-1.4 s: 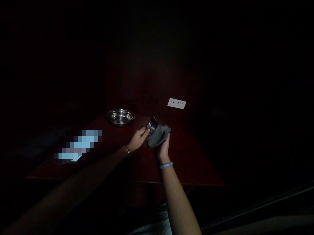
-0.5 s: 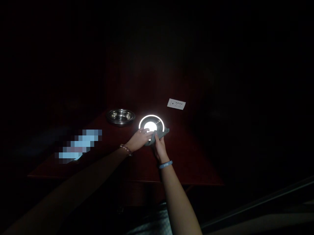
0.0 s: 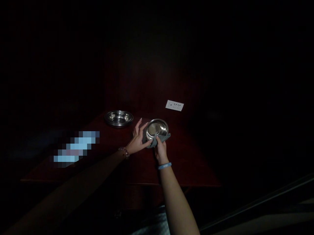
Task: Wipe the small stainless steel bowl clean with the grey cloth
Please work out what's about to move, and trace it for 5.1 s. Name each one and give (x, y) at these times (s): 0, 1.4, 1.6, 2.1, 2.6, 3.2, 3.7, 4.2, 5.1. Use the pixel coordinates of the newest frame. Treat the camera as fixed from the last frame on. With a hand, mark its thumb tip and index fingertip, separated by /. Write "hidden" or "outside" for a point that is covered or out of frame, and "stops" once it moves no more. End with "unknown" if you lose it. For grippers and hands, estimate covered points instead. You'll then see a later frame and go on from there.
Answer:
left hand: (151, 140)/(147, 122) (152, 140)/(147, 124) (149, 136)/(149, 123) (146, 131)/(148, 122) (151, 139)/(148, 130) (146, 133)/(148, 126) (147, 138)/(148, 132) (148, 134)/(146, 127) unknown

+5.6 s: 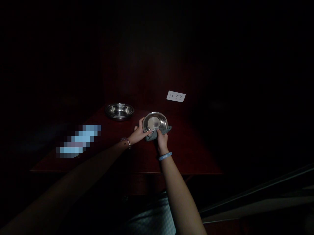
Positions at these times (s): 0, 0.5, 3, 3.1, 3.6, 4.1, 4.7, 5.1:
small stainless steel bowl: (155, 123) (157, 123) (153, 126) stops
grey cloth: (158, 133) (158, 133) (168, 128) (170, 127) (173, 129) (161, 123) (155, 128) (154, 128)
right hand: (157, 129)/(158, 127) (157, 128)/(157, 126) (164, 126)/(164, 126) (165, 126)/(165, 125) (176, 129)/(173, 126) (160, 129)/(161, 121) (150, 135)/(150, 123) (149, 136)/(146, 126)

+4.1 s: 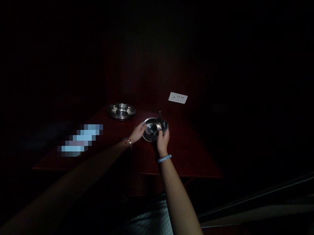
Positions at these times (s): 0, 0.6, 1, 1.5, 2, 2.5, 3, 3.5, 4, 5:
grey cloth: (162, 124) (156, 129) (155, 129) (152, 132) (157, 132) (157, 129) (155, 129) (153, 132) (153, 133) (156, 129)
right hand: (161, 130)/(162, 122) (150, 136)/(151, 124) (149, 137)/(147, 126) (150, 135)/(149, 132) (151, 136)/(153, 133) (151, 137)/(153, 126) (148, 138)/(147, 128) (149, 136)/(148, 134) (150, 135)/(152, 137) (150, 136)/(151, 126)

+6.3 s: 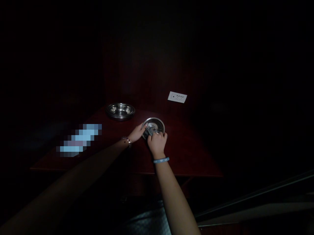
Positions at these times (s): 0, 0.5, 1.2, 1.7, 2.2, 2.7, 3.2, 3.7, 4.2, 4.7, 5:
small stainless steel bowl: (154, 129) (153, 128) (154, 128) (153, 128) (152, 125) (151, 124) stops
grey cloth: (152, 133) (150, 132) (154, 128) (152, 130) (150, 129) (150, 131) (156, 128) (160, 124) (162, 126) (164, 128) (165, 130)
left hand: (147, 124)/(150, 123) (147, 122)/(150, 122) (148, 123)/(150, 123) (147, 123)/(149, 122) (145, 120)/(148, 119) (144, 119)/(147, 117) (144, 119)/(146, 115) (143, 118)/(145, 117) stops
right hand: (151, 135)/(152, 136) (149, 135)/(146, 132) (149, 136)/(150, 125) (147, 136)/(144, 128) (145, 137)/(143, 129) (145, 137)/(144, 129) (150, 134)/(152, 125) (153, 132)/(160, 121) unknown

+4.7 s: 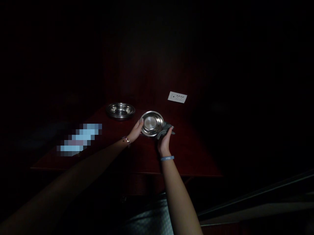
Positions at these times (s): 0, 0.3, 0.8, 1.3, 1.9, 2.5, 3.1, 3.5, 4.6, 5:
grey cloth: (164, 128) (165, 129) (162, 126) (161, 126) (158, 133) (157, 134) (160, 132) (162, 133) (162, 131) (164, 131)
left hand: (144, 119)/(146, 118) (142, 118)/(145, 117) (139, 116)/(141, 113) (140, 116)/(142, 113) (144, 118)/(147, 117) (145, 118)/(149, 118) (148, 120)/(150, 118) (153, 130)/(150, 118) (147, 123)/(149, 118) (153, 132)/(149, 118)

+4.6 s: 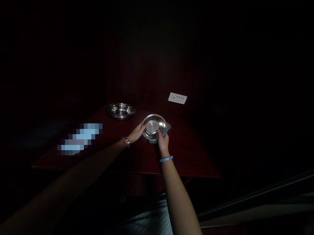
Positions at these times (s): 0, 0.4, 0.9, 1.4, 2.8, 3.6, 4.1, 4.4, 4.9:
left hand: (148, 123)/(149, 118) (153, 132)/(149, 119) (148, 128)/(150, 118) (151, 127)/(150, 121) (147, 125)/(149, 121) (151, 131)/(149, 118) (149, 128)/(151, 121) (153, 132)/(153, 123) (151, 131)/(151, 119)

